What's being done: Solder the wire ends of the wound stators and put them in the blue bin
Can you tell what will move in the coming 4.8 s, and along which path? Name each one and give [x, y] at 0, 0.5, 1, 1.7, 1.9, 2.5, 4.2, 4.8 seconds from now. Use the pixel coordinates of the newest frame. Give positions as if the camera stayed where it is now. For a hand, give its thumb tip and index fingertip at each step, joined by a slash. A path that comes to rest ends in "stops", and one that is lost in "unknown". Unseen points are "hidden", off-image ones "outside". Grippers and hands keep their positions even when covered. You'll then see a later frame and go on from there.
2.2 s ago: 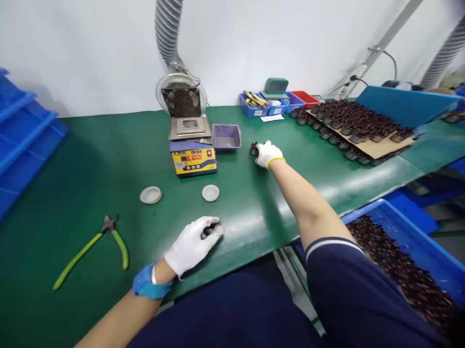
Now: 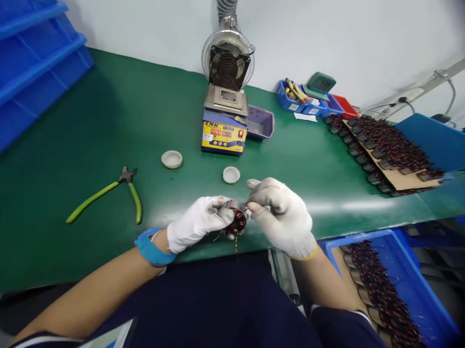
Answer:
copper-wound stator: [235, 221] [239, 221] [258, 212] [249, 196] [253, 196] [255, 194] [252, 93] [252, 59]
left hand: [241, 216]/[237, 213] [239, 204]/[237, 222] [222, 219]/[225, 228] [232, 203]/[220, 209] [221, 186]/[216, 194] [202, 172]/[199, 181] [241, 209]/[239, 206] [240, 210]/[237, 208]
right hand: [248, 204]/[249, 212] [235, 235]/[236, 198] [251, 220]/[259, 199] [242, 205]/[251, 188] [245, 207]/[258, 186] [246, 203]/[257, 182] [246, 85]/[257, 86] [239, 69]/[252, 65]

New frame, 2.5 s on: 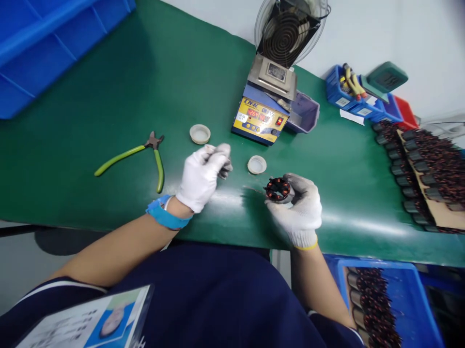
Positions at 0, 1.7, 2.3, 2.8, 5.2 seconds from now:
copper-wound stator: [278, 190] [309, 69] [321, 19] [336, 20] hidden
left hand: [233, 155]/[227, 164] [260, 203]/[257, 199] [260, 204]/[255, 200] [258, 203]/[255, 199] [283, 221]/[273, 205]
right hand: [267, 199]/[286, 180] [308, 58]/[319, 63] [302, 35]/[319, 32] [310, 28]/[317, 44] [302, 252]/[300, 215]

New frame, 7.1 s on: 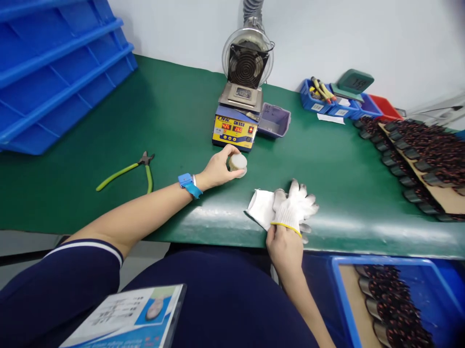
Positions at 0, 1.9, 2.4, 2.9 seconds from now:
round white jar lid: [238, 161] [185, 131] [175, 125] [175, 125]
small white flux jar: [238, 169] [186, 137] [176, 132] [176, 132]
left hand: [243, 171]/[238, 157] [194, 143]/[185, 129] [183, 140]/[161, 118] [94, 149]/[104, 151]
right hand: [276, 224]/[273, 231] [275, 253]/[273, 247] unknown

